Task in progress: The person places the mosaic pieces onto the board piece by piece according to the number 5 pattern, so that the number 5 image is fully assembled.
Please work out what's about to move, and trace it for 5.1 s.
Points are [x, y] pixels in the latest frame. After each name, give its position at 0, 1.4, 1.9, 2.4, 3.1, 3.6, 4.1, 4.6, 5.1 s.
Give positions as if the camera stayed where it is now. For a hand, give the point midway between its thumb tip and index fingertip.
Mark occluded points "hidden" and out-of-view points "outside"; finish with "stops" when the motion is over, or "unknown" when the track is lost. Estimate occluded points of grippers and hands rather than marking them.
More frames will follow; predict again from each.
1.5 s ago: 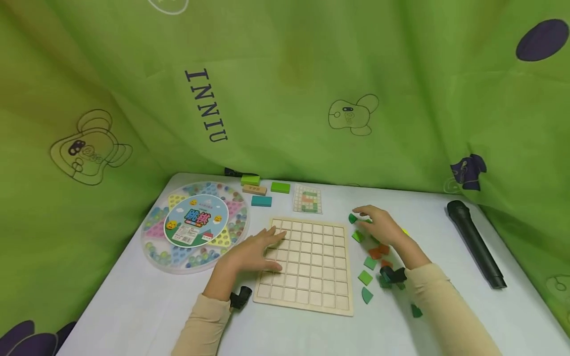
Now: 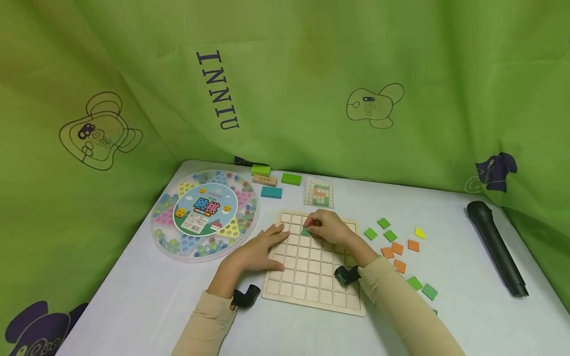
orange square tile: [413, 245] [401, 241] [332, 236] [307, 240] stops
orange square tile: [397, 248] [397, 248] [397, 248] [397, 248] [397, 248] [397, 248] [398, 248] [377, 240] [309, 248]
right hand: [305, 229] [402, 241] [332, 238] [306, 242] [325, 238] [398, 245] [401, 251] [379, 242] [312, 250]

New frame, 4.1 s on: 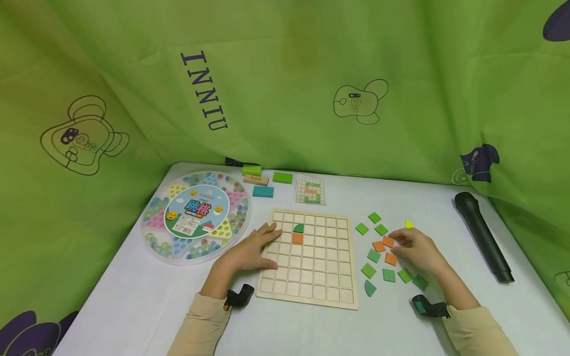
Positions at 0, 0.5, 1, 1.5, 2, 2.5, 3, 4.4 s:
orange square tile: [388, 241] [367, 235] [302, 246] [296, 249] stops
orange square tile: [379, 246] [379, 246] [379, 246] [379, 246] [379, 246] [379, 246] [374, 236] [308, 250]
right hand: [391, 244] [370, 236] [304, 247] [298, 251] [345, 243] [380, 245] [373, 238] [374, 242]

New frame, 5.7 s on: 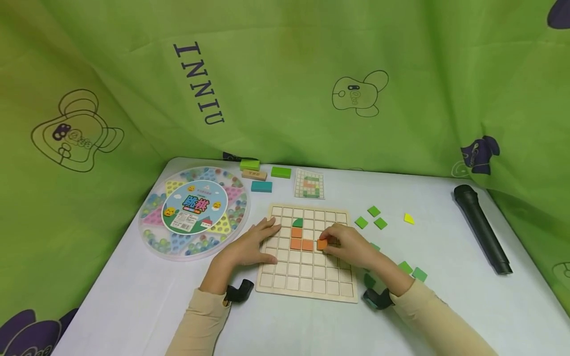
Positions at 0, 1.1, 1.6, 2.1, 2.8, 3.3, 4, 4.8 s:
green square tile: [361, 222] [359, 222] [312, 222] stops
green square tile: [380, 223] [380, 223] [380, 223] [380, 223] [380, 224] [328, 225] [319, 224] [319, 224]
green square tile: [374, 211] [374, 211] [374, 211] [374, 211] [374, 211] [374, 211] [355, 218] [333, 225]
right hand: [321, 246] [361, 223] [314, 223] [316, 224] [384, 226] [331, 225] [349, 213] [336, 226]

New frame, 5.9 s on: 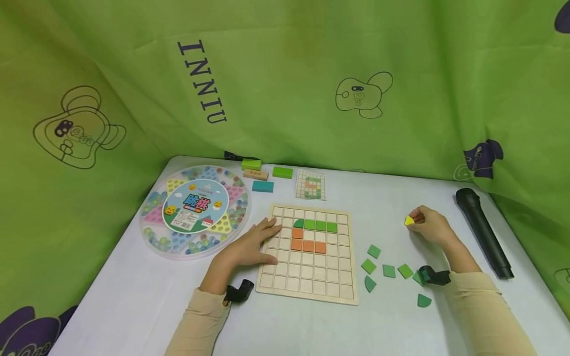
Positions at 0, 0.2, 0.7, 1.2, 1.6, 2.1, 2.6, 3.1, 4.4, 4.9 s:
yellow quarter-circle tile: [409, 221] [398, 223] [333, 248] stops
sea-green square tile: [374, 251] [374, 251] [374, 251] [374, 251] [374, 251] [372, 247] [334, 261] stops
green square tile: [369, 266] [369, 266] [369, 266] [369, 266] [369, 266] [369, 266] hidden hidden [333, 273] [333, 273]
right hand: [410, 223] [402, 222] [335, 247] [332, 249] [369, 238] [373, 249] [335, 264] [357, 260] [333, 277] [355, 277]

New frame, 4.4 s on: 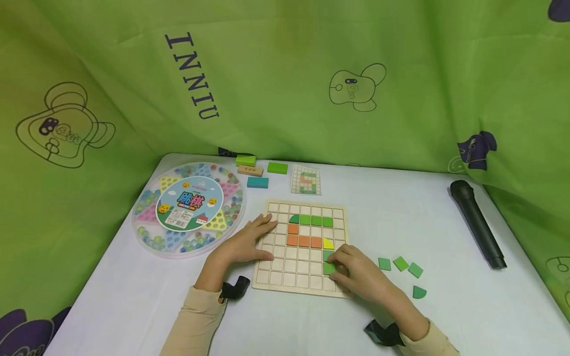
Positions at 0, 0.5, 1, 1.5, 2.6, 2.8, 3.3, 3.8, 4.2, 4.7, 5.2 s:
dark green quarter-circle tile: [419, 292] [419, 292] [419, 292] [406, 289] [329, 283] stops
sea-green square tile: [385, 264] [385, 264] [385, 264] [385, 264] [385, 264] [385, 264] [385, 264] [360, 267] [320, 281] stops
right hand: [329, 272] [351, 271] [419, 292] [406, 292] [325, 286] [328, 285] [382, 266] [361, 271] [320, 284] [316, 285] [389, 261]

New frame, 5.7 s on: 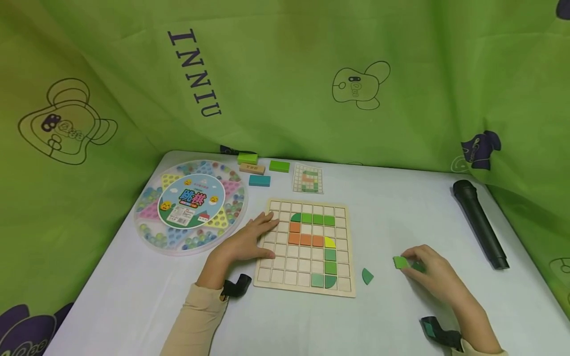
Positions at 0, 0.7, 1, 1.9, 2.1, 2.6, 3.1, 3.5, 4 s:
green square tile: [401, 262] [313, 279] [305, 278] [305, 279] [305, 279] hidden hidden hidden hidden
dark green quarter-circle tile: [367, 276] [367, 276] [367, 276] [366, 275] [361, 275] [299, 280] [292, 278] stops
right hand: [403, 264] [316, 283] [306, 284] [362, 278] [356, 276] [296, 284] [287, 281] stops

